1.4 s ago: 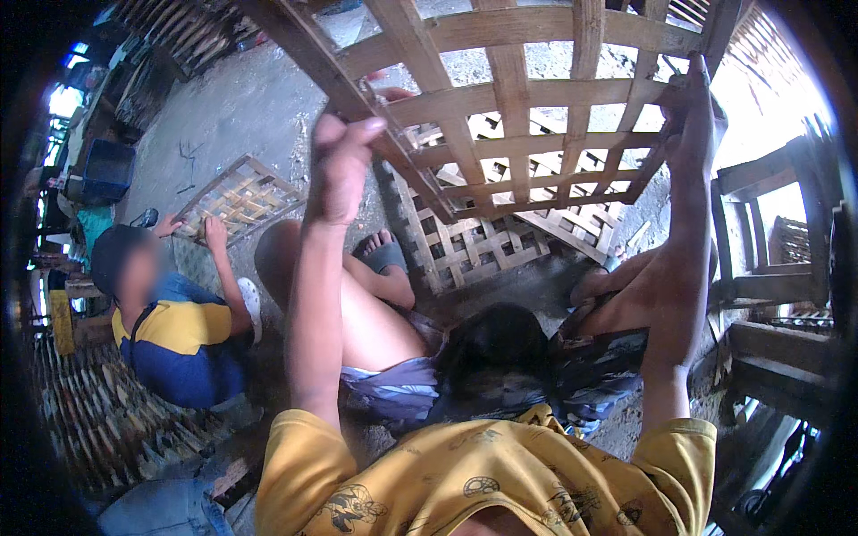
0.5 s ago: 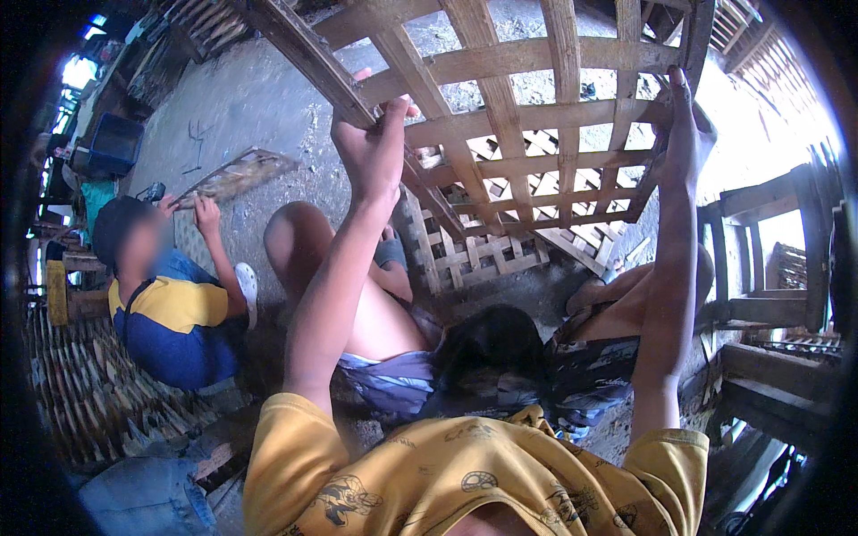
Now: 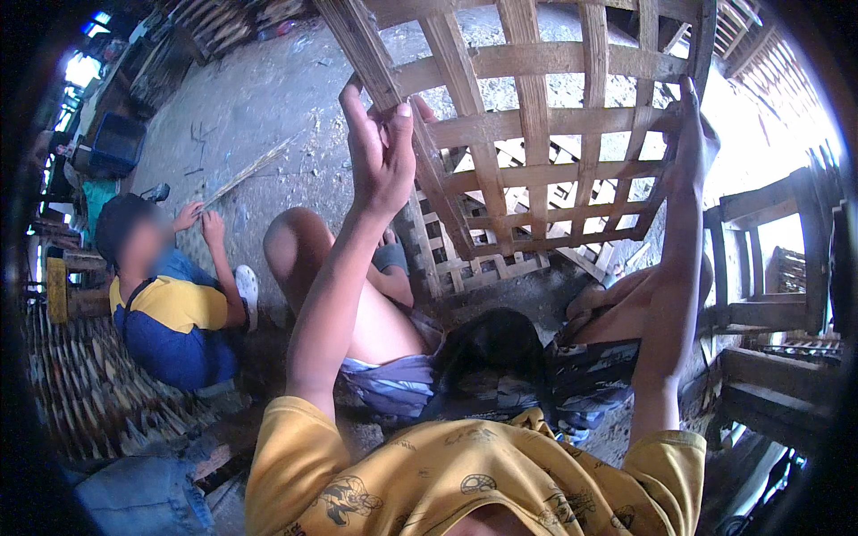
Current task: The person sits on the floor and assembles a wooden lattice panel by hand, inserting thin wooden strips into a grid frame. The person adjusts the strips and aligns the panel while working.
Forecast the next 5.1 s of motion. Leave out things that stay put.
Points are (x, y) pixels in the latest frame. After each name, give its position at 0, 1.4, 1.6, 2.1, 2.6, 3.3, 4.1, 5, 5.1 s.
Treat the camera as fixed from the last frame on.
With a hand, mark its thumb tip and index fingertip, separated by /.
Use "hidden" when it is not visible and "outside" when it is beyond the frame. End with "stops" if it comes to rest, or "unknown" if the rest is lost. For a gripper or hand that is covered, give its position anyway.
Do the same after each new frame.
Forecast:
woven bamboo lattice panel with side rails: (539, 127) (535, 116) (537, 112) (525, 93) (485, 108) (504, 170) (507, 162) (539, 173) (536, 170)
left hand: (405, 105)/(390, 81) (419, 113)/(385, 79) (418, 117)/(389, 85) (387, 96)/(369, 75) (283, 91)/(317, 82) (364, 99)/(388, 117) (361, 100)/(401, 117) (357, 126)/(412, 126) (355, 121)/(410, 122)
right hand: (682, 83)/(672, 108) (672, 84)/(664, 113) (674, 85)/(663, 110) (671, 87)/(661, 109) (616, 104)/(613, 118) (621, 132)/(622, 117) (546, 132)/(551, 110) (436, 162)/(420, 142) (438, 162)/(424, 142)

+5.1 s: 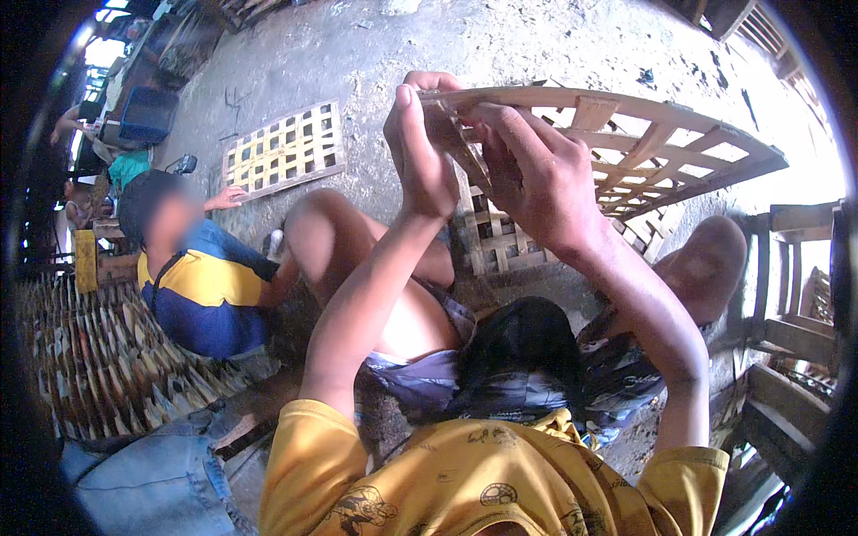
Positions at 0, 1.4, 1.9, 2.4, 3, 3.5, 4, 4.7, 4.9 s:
left hand: (388, 88)/(454, 89) (401, 88)/(466, 89) (391, 84)/(452, 88) (381, 91)/(442, 93) (379, 99)/(441, 100) (374, 98)/(435, 99) (380, 97)/(439, 100) (385, 96)/(442, 97) (385, 96)/(446, 98)
right hand: (487, 137)/(471, 114) (498, 122)/(476, 97) (486, 137)/(470, 103) (482, 151)/(470, 115) (478, 166)/(464, 129) (492, 162)/(480, 125) (481, 169)/(468, 126) (489, 152)/(490, 129) (480, 164)/(478, 136)

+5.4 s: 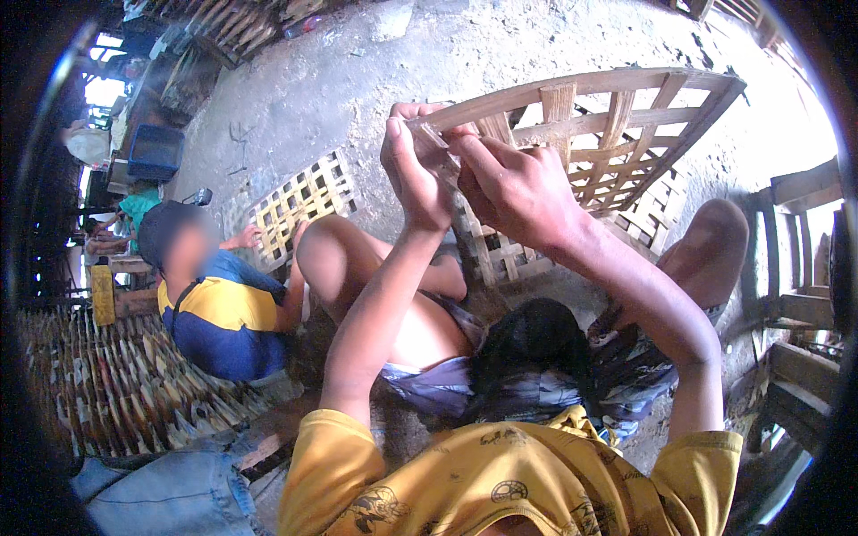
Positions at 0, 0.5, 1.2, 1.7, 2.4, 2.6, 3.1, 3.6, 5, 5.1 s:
woven bamboo lattice panel with side rails: (579, 147) (581, 155) (555, 139) (556, 160) (562, 158) (565, 157) (569, 153) (565, 148) (559, 156) (558, 155)
left hand: (376, 122)/(433, 118) (378, 122)/(435, 119) (462, 137)/(452, 116) (467, 131)/(437, 110) (475, 109)/(418, 69) (462, 110)/(451, 70) (405, 90)/(440, 94) (390, 86)/(434, 86) (372, 105)/(410, 93) (369, 109)/(405, 95)
right hand: (466, 175)/(469, 152) (469, 177)/(463, 149) (524, 110)/(515, 87) (534, 109)/(549, 93) (555, 102)/(557, 76) (557, 99)/(563, 69) (506, 187)/(504, 160) (496, 184)/(493, 169) (482, 192)/(473, 170) (482, 194)/(469, 168)

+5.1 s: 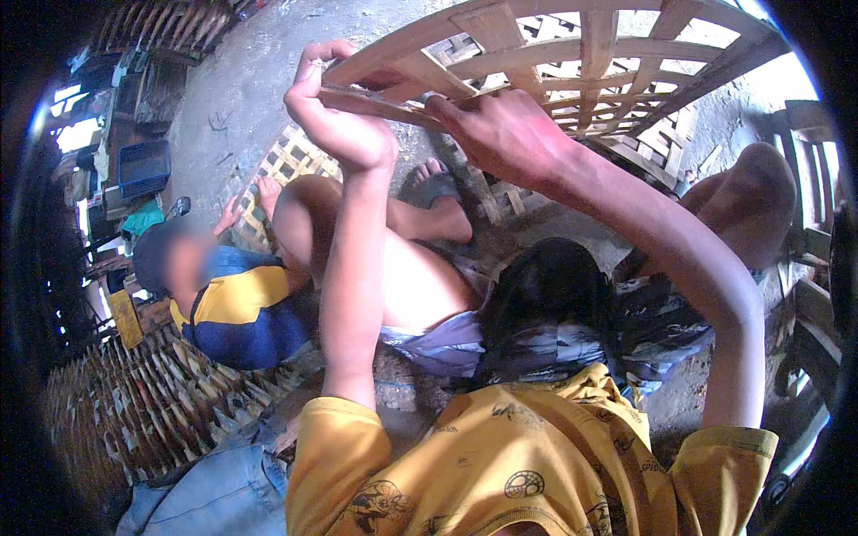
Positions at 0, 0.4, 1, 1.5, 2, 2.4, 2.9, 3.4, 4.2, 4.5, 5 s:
woven bamboo lattice panel with side rails: (542, 75) (521, 78) (539, 79) (536, 74) (526, 77) (520, 76) (543, 66) (573, 84) (561, 84) (571, 76) (578, 81)
left hand: (294, 74)/(335, 45) (289, 83)/(331, 56) (291, 73)/(338, 47) (299, 59)/(345, 33) (292, 65)/(334, 38) (288, 60)/(334, 35) (311, 45)/(355, 21) (342, 40)/(393, 30) (341, 38)/(387, 34) (349, 32)/(393, 34) (354, 31)/(399, 28)
right hand: (458, 133)/(437, 106) (480, 156)/(469, 130) (463, 143)/(447, 111) (481, 147)/(475, 112) (478, 147)/(458, 111) (500, 161)/(485, 128) (487, 137)/(482, 107) (476, 128)/(474, 112) (508, 150)/(494, 138) (520, 152)/(493, 110) (523, 137)/(478, 107)

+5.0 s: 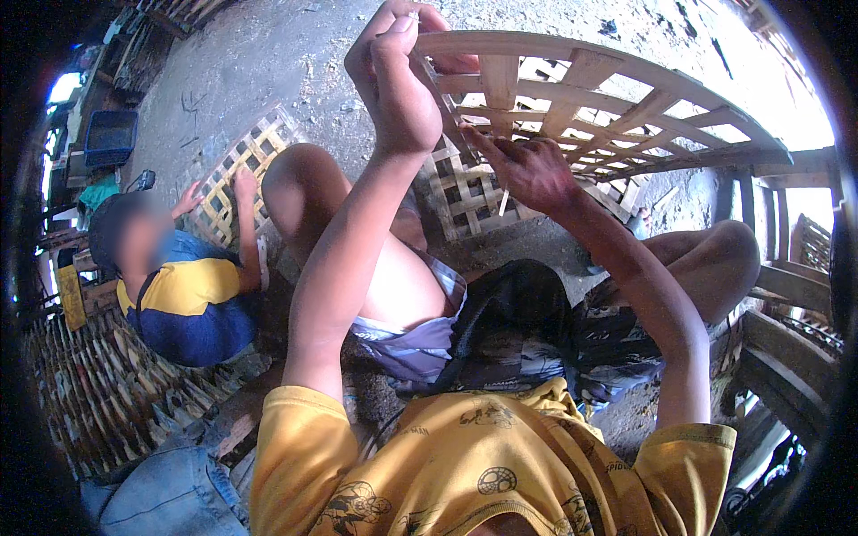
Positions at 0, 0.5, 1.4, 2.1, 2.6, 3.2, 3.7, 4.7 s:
woven bamboo lattice panel with side rails: (570, 118) (573, 116) (575, 116) (585, 124) (549, 93) (538, 110) (531, 100) (533, 108)
small thin wooden stick: (505, 200) (509, 202) hidden hidden (528, 211) (513, 204) (503, 199) hidden
left hand: (391, 27)/(426, 37) (403, 28)/(443, 40) (402, 27)/(444, 30) (412, 31)/(457, 33) (392, 15)/(420, 32) (377, 6)/(395, 34) outside/(403, 21) (374, 2)/(393, 27)
right hand: (500, 161)/(466, 127) (501, 164)/(479, 127) (484, 162)/(476, 137) (499, 167)/(482, 128) (503, 177)/(500, 165) (506, 208)/(545, 223) (501, 200)/(526, 211) (481, 190)/(490, 207)

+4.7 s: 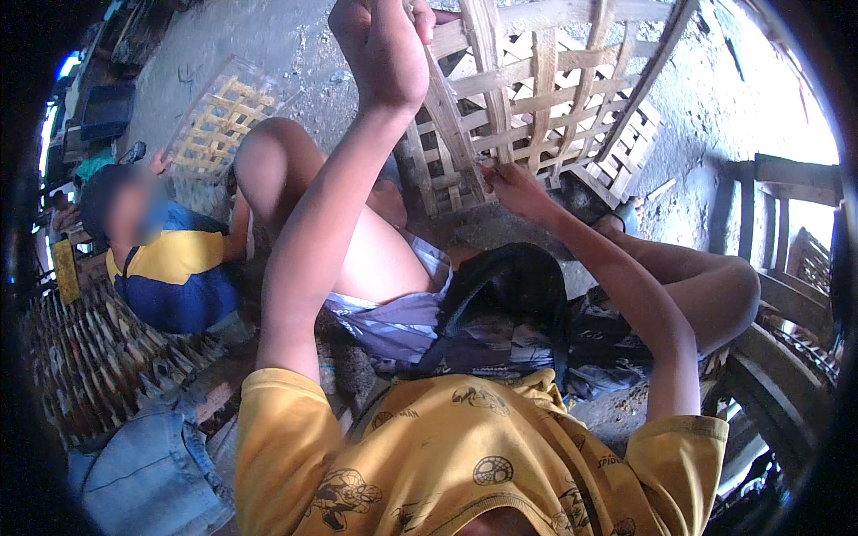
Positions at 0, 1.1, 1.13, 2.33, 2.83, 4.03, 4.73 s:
woven bamboo lattice panel with side rails: (542, 88) (555, 89) (554, 90) (524, 90) (470, 87) (476, 92) (480, 80)
left hand: outside outside/(417, 11) outside/(415, 11) outside outside outside outside
right hand: (479, 167)/(486, 185) (475, 156)/(477, 159) (474, 156)/(477, 158) (543, 169)/(547, 168) (589, 111)/(582, 102) (462, 150)/(462, 130) (465, 137)/(460, 127)

